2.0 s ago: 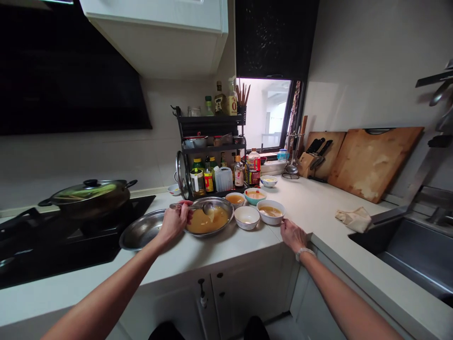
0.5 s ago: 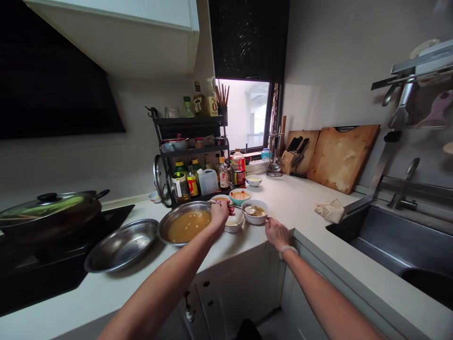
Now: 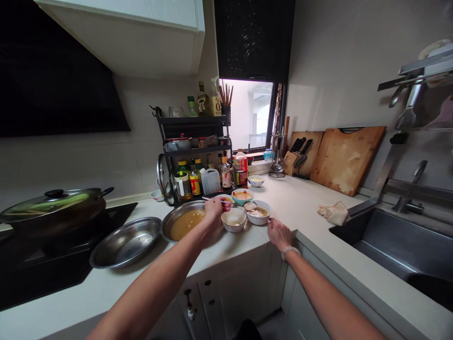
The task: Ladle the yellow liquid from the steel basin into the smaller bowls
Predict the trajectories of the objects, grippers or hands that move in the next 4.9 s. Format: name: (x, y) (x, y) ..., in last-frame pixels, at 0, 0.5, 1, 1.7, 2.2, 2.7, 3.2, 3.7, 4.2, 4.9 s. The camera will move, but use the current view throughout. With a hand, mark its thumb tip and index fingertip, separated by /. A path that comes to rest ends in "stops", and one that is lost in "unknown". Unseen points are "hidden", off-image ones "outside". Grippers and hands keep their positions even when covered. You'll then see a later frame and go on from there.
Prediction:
steel ladle: (237, 204) (189, 205) (182, 212) (244, 209) (240, 206) (228, 203) (185, 208) (175, 215) (220, 198) (242, 207)
left hand: (222, 199)/(227, 198) (174, 203)/(180, 201) (180, 216)/(184, 212) (241, 205)/(245, 206) (228, 200)/(232, 199) (217, 200)/(222, 198) (171, 205)/(176, 203) (174, 224)/(179, 219) (208, 197)/(213, 197) (233, 202)/(236, 202)

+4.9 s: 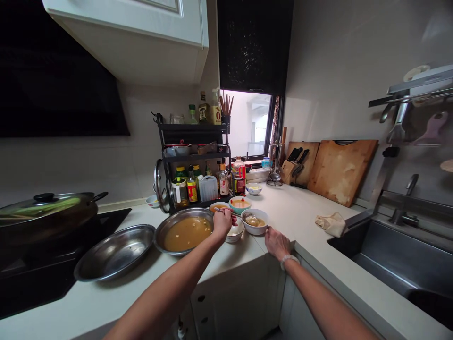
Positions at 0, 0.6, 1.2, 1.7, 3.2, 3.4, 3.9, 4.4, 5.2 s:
steel ladle: (239, 216) (237, 215) (184, 215) (181, 220) (224, 211) (202, 210) (174, 224) (220, 207) (239, 217)
left hand: (230, 211)/(234, 211) (223, 209)/(228, 207) (170, 211)/(176, 209) (179, 227)/(184, 222) (210, 208)/(215, 205) (187, 208)/(193, 206) (174, 230)/(178, 227) (207, 204)/(212, 204) (227, 212)/(232, 209)

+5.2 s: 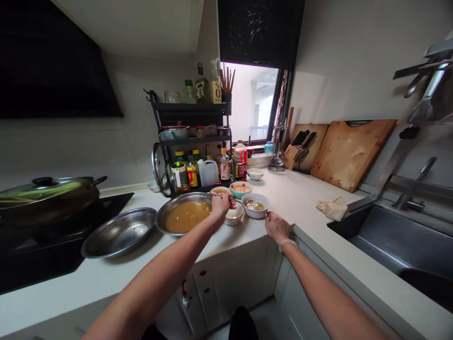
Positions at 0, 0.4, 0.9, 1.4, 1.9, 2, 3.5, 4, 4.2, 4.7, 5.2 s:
steel ladle: (239, 201) (238, 201) (215, 195) (171, 205) (196, 193) (217, 191) (230, 195) (180, 199) (170, 204) (178, 197) (235, 194)
left hand: (227, 196)/(233, 194) (226, 196)/(232, 194) (199, 192)/(204, 190) (165, 207)/(171, 206) (183, 192)/(190, 191) (203, 188)/(209, 188) (217, 192)/(222, 188) (168, 196)/(174, 194) (158, 203)/(166, 202) (167, 202)/(174, 200) (229, 191)/(234, 191)

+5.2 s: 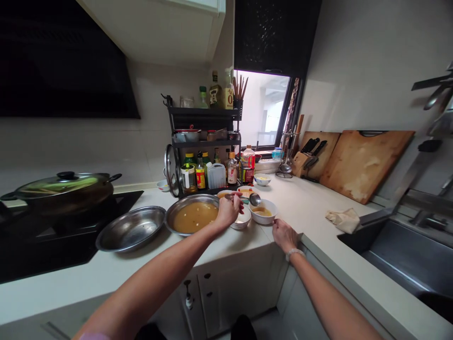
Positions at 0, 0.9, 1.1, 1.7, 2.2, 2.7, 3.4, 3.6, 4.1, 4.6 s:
steel ladle: (244, 198) (247, 205) (245, 202) (201, 199) (181, 206) (189, 202) (252, 209) (252, 211) (247, 210) (204, 202)
left hand: (239, 195)/(243, 196) (237, 198)/(241, 198) (232, 197)/(236, 195) (188, 196)/(193, 195) (175, 209)/(181, 207) (179, 203)/(185, 202) (252, 211)/(256, 210) (250, 210)/(254, 211) (233, 204)/(237, 202) (189, 199)/(194, 197)
right hand: (276, 223)/(273, 223) (276, 223)/(274, 224) (276, 223)/(274, 223) (276, 223)/(274, 224) (280, 219)/(278, 216) (272, 211)/(278, 207) (273, 214)/(277, 208) stops

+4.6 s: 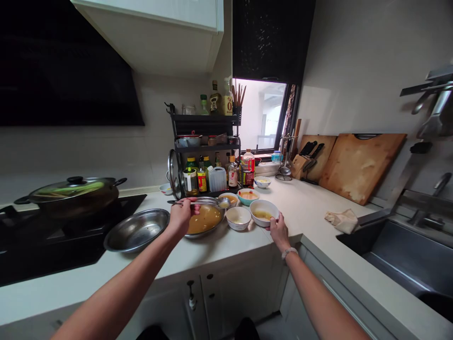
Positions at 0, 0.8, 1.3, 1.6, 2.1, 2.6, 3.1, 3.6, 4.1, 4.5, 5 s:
steel ladle: (206, 203) (223, 203) (254, 211) (249, 212) (238, 205) (194, 203) (203, 206) (251, 209) (248, 213) (247, 210) (212, 203)
left hand: (192, 200)/(196, 199) (216, 206)/(221, 203) (254, 211)/(258, 212) (241, 206)/(245, 206) (223, 200)/(228, 198) (185, 201)/(190, 200) (196, 208)/(202, 206) (250, 214)/(255, 212) (241, 206)/(244, 207) (235, 205)/(238, 205) (198, 202)/(203, 200)

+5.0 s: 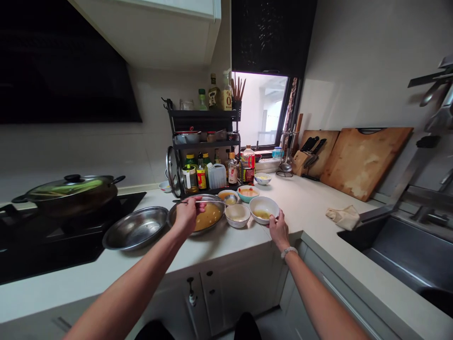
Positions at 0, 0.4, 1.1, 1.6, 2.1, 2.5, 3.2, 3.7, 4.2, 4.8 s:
steel ladle: (211, 201) (184, 206) (230, 204) (254, 207) (248, 210) (241, 206) (183, 209) (189, 207) (239, 206) (251, 209)
left hand: (197, 200)/(201, 197) (175, 207)/(181, 206) (225, 206)/(230, 204) (254, 209)/(258, 209) (238, 203)/(242, 203) (228, 201)/(232, 199) (172, 208)/(179, 207) (185, 213)/(190, 209) (235, 210)/(240, 207) (250, 208)/(255, 210)

